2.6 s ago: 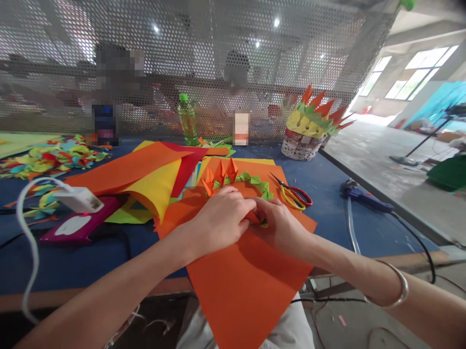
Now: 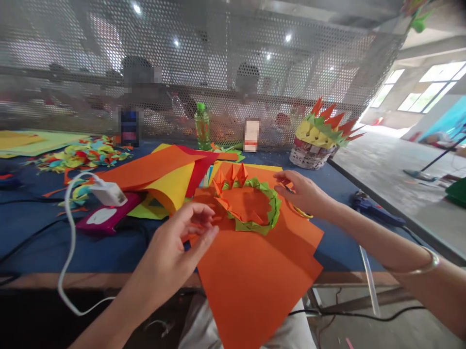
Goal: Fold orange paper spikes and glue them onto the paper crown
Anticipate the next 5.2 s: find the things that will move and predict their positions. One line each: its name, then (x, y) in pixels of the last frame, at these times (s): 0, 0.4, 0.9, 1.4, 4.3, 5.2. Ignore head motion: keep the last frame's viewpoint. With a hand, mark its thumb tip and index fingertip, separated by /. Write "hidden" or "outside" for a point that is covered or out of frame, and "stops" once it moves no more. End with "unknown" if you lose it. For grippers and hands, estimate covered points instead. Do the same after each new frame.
green paper crown ring with orange spikes: (249, 201) (248, 200) (254, 183) (249, 186) (260, 183) (260, 190)
left hand: (216, 226)/(211, 217) (228, 229)/(223, 208) (238, 195)/(235, 193) (220, 178)/(215, 169) (233, 183)/(232, 174) (250, 208)/(245, 208)
right hand: (272, 188)/(273, 179) (254, 186)/(256, 180) (264, 181)/(268, 177) (284, 205)/(284, 197) (265, 272)/(255, 270) (259, 215)/(258, 215)

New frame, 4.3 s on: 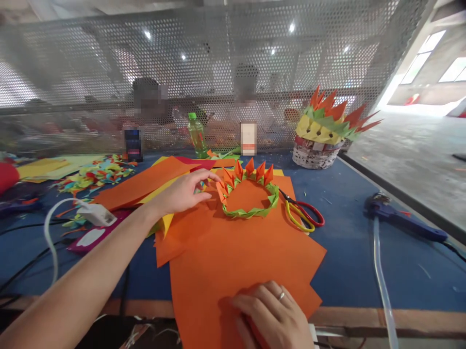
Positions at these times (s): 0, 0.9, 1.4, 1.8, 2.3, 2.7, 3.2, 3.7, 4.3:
green paper crown ring with orange spikes: (248, 193) (246, 202) (243, 202) stops
left hand: (218, 195)/(219, 185) (234, 224)/(230, 224) (235, 225)/(234, 217) (234, 227)/(233, 218) (228, 225)/(229, 215) (227, 229)/(225, 219) (221, 228)/(227, 228) (220, 228)/(226, 232) (228, 236)/(228, 233)
right hand: (244, 307)/(231, 304) (246, 232)/(245, 231) (238, 237)/(244, 224) (237, 237)/(242, 224) (237, 238)/(243, 226) (230, 227)/(237, 219) (231, 225)/(238, 217) (233, 222)/(241, 214) (236, 220)/(244, 213)

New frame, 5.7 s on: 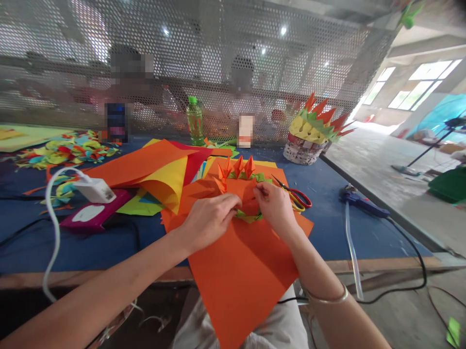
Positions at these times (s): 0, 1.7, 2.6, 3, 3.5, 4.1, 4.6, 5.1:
blue hot glue gun: (362, 201) (361, 200) (331, 205) (303, 210) (292, 209) stops
folded orange paper spike: (250, 199) (248, 184) (250, 186) stops
left hand: (234, 212)/(238, 206) (253, 176)/(250, 176) (256, 178)/(253, 178) (254, 178)/(251, 178) (255, 180)/(252, 180) stops
right hand: (249, 192)/(255, 186) (357, 203)/(361, 198) unknown

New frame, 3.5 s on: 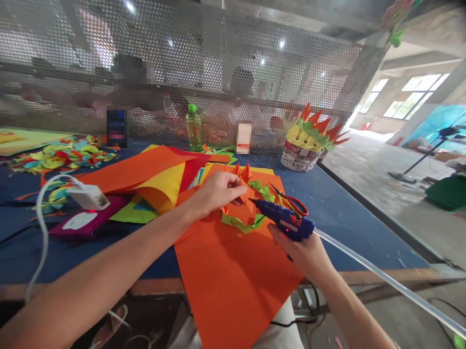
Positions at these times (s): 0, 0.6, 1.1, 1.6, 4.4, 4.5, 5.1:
blue hot glue gun: (288, 219) (285, 218) (286, 218) (285, 219) (357, 211) (360, 213) (360, 213)
left hand: (252, 188)/(249, 188) (252, 188)/(248, 190) (251, 188)/(247, 191) (251, 188)/(248, 191) (244, 181)/(238, 188) (246, 183)/(240, 189) (251, 205)/(245, 210)
right hand: (269, 227)/(280, 240) (269, 225)/(281, 240) (268, 226)/(280, 240) (268, 225)/(281, 240) (352, 199)/(355, 195) (348, 194)/(347, 191) (256, 210)/(251, 217)

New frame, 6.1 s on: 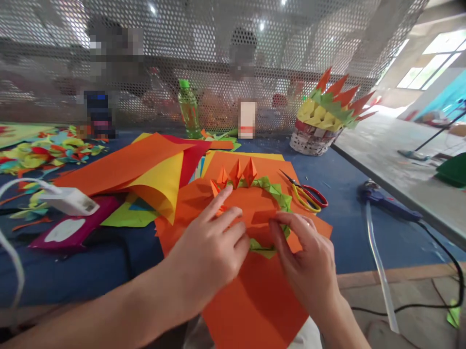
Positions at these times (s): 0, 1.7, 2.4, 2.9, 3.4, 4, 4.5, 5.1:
folded orange paper spike: (265, 217) hidden hidden (259, 236) (256, 237) (256, 238) (255, 243) (256, 236)
left hand: (243, 241)/(244, 248) (248, 226)/(244, 243) (239, 223)/(242, 248) (242, 232)/(244, 246) (245, 236)/(250, 239) (245, 232)/(242, 247) (242, 234)/(242, 248) (250, 236)/(250, 244)

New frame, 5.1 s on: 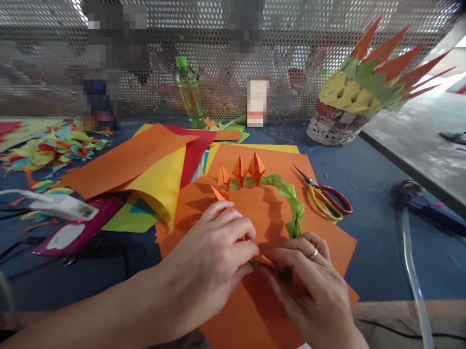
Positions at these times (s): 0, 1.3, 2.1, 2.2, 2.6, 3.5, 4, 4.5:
green paper crown ring with orange spikes: (258, 210) (258, 217) (259, 214) (259, 214) (260, 215) (264, 237) (269, 243) (270, 227)
left hand: (255, 255)/(256, 265) (247, 262)/(252, 272) (251, 260)/(250, 270) (251, 261)/(249, 271) (253, 259)/(251, 268) (242, 260)/(253, 237) (224, 281)/(236, 245) (250, 268)/(248, 253)
right hand: (270, 260)/(270, 265) (264, 274)/(262, 273) (263, 261)/(257, 267) (264, 262)/(260, 271) (260, 262)/(254, 260) (297, 274)/(294, 252) (325, 279)/(313, 256) (316, 285)/(309, 262)

